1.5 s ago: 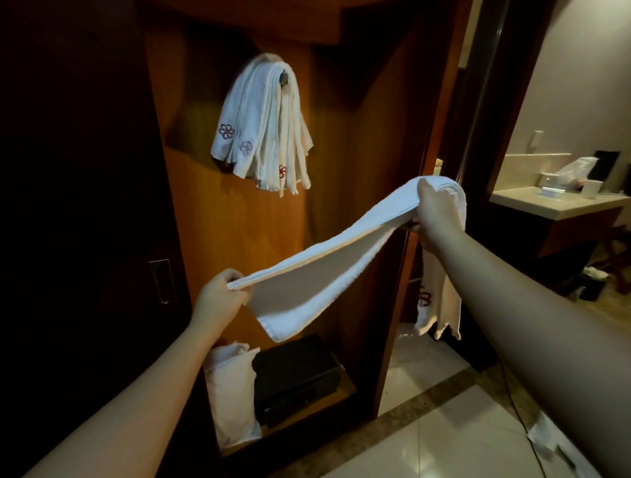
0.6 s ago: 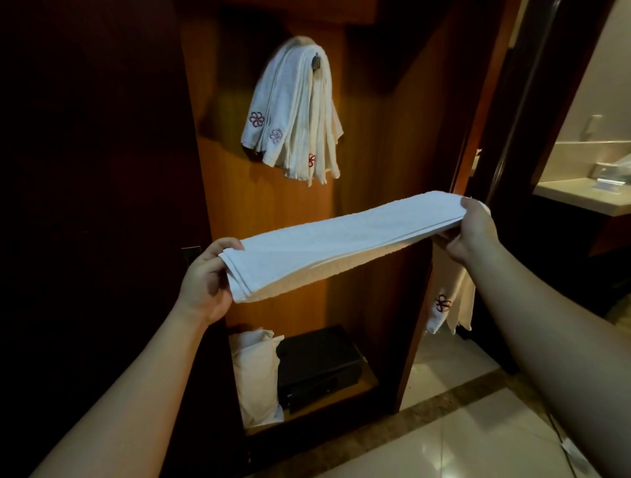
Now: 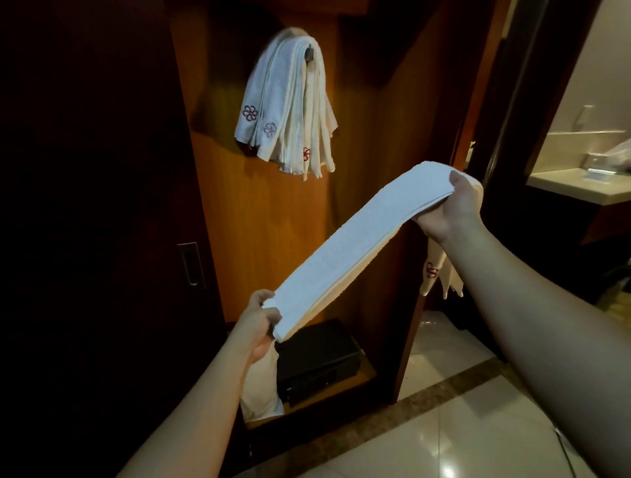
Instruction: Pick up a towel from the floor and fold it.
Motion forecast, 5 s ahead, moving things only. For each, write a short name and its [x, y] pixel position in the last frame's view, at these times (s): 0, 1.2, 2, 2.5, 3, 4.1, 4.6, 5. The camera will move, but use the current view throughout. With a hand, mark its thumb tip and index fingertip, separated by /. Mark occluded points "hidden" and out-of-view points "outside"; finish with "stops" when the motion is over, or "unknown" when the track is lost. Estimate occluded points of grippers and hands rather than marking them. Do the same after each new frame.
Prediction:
white towel with red flower: [389, 212] [339, 96] [344, 69] [320, 35] [306, 13] [290, 25] [288, 26] [293, 28]
left hand: [281, 324]/[279, 298] [311, 153]/[340, 185] [287, 74]/[300, 78] unknown
right hand: [443, 175]/[426, 182] [352, 80]/[339, 105] [397, 72]/[384, 101] unknown

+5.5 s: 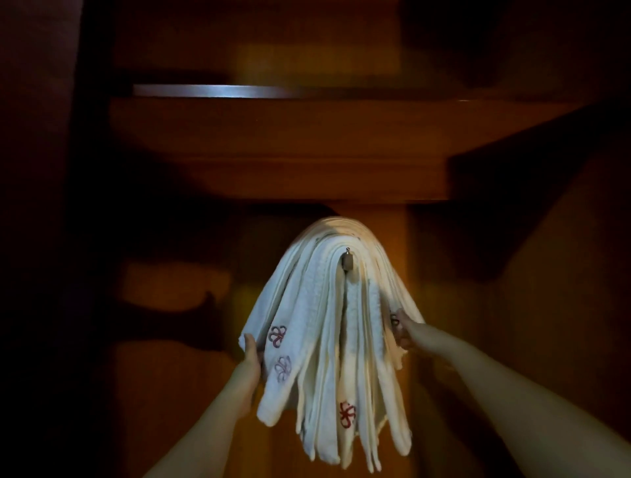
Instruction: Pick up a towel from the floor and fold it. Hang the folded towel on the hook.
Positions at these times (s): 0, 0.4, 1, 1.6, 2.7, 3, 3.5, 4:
white towel with red flower: [335, 226] [336, 230] [210, 387] stops
left hand: [249, 329]/[276, 347] [256, 390]/[257, 394] outside unknown
right hand: [393, 301]/[388, 334] [431, 349]/[427, 377] outside unknown

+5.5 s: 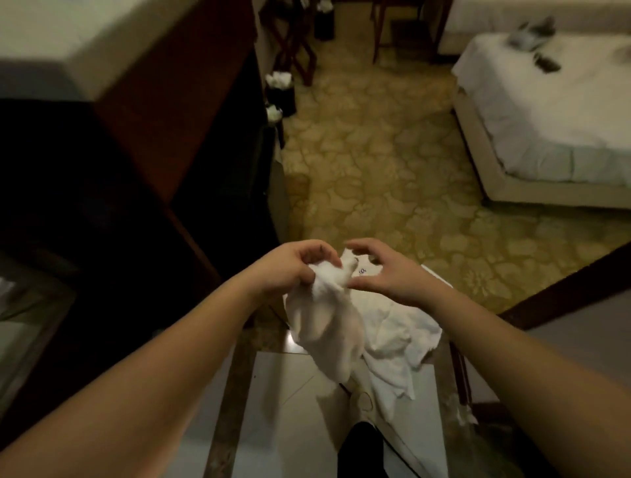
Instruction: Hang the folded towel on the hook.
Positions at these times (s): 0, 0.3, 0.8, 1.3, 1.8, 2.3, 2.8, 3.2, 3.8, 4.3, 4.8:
white towel with dark red flower: [325, 320] [221, 427] hidden hidden hidden hidden hidden hidden hidden hidden hidden
left hand: [303, 285]/[337, 269] [195, 335]/[222, 310] unknown
right hand: [343, 283]/[341, 250] [261, 338]/[266, 335] outside unknown

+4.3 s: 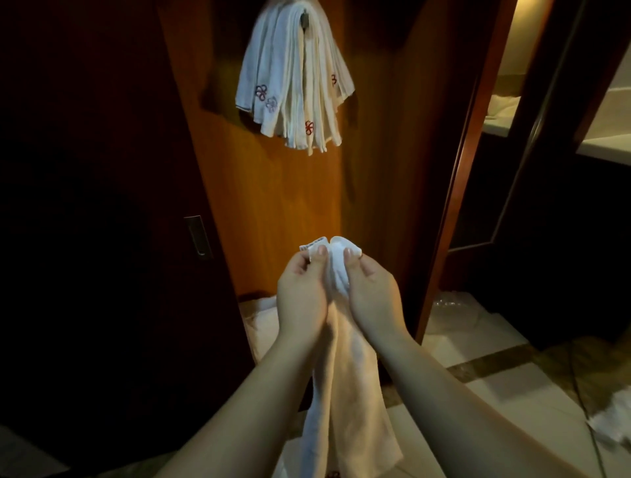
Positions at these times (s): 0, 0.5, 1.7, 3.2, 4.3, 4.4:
white towel with dark red flower: [345, 375] [343, 370] [353, 316] [362, 306] [354, 336] [354, 333]
left hand: [319, 246]/[337, 252] [330, 264]/[345, 246] [304, 221]/[303, 222] [296, 212]/[314, 215] [340, 299]/[353, 297] [321, 289]/[338, 290]
right hand: [348, 250]/[336, 280] [342, 251]/[329, 265] [423, 225]/[420, 230] [420, 194]/[405, 201] [360, 294]/[348, 302] [377, 283]/[361, 297]

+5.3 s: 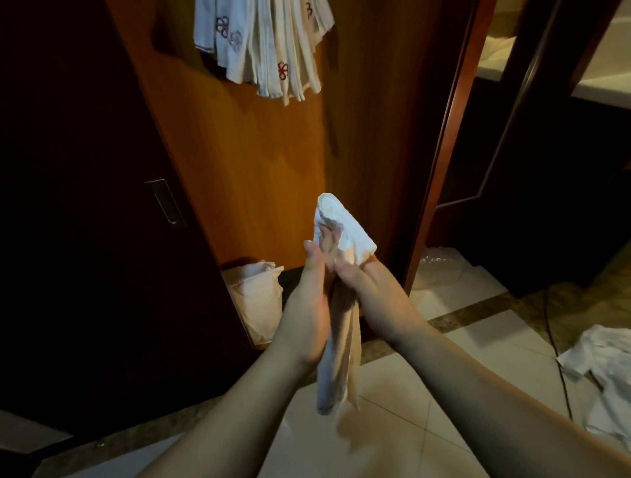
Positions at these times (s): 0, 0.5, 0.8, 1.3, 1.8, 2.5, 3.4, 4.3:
white towel with dark red flower: [341, 310] [354, 314] [368, 323] [358, 326] [334, 308] [352, 263] [330, 242] [342, 230]
left hand: [320, 245]/[337, 244] [339, 210]/[344, 190] [341, 248]/[346, 220] [336, 256]/[338, 246] [324, 214]/[331, 175] [335, 197]/[351, 185] [305, 123]/[305, 135] [310, 126]/[310, 139]
right hand: [331, 259]/[315, 268] [358, 221]/[350, 242] [360, 222]/[358, 256] [377, 227]/[362, 257] [353, 199]/[333, 234] [394, 110]/[353, 148] [362, 224]/[332, 236] [366, 253]/[332, 255]

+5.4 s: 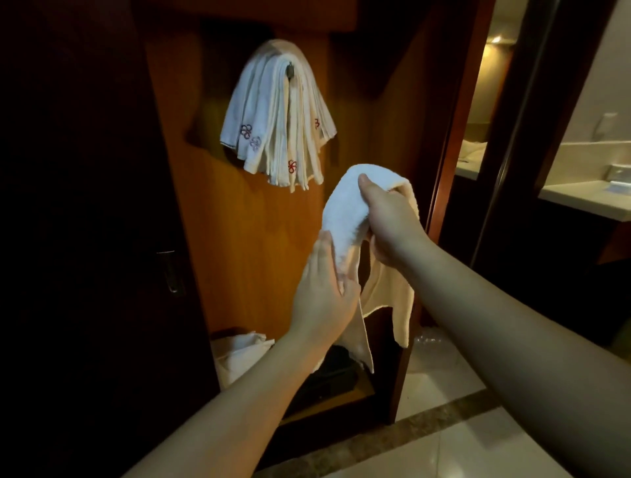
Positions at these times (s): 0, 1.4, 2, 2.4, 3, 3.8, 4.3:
white towel with dark red flower: [355, 202] [369, 214] [368, 224] [365, 229] [337, 208] [244, 133] [236, 111]
left hand: [353, 272]/[327, 226] [229, 253]/[227, 234] [227, 278]/[237, 275] [259, 292]/[241, 299] [281, 341]/[274, 324] [252, 166]/[275, 186] [179, 125]/[229, 143]
right hand: [359, 175]/[361, 190] [438, 170]/[435, 176] [439, 188]/[432, 193] [435, 196]/[421, 195] [366, 159]/[354, 176] [246, 82]/[240, 112] [258, 84]/[266, 99]

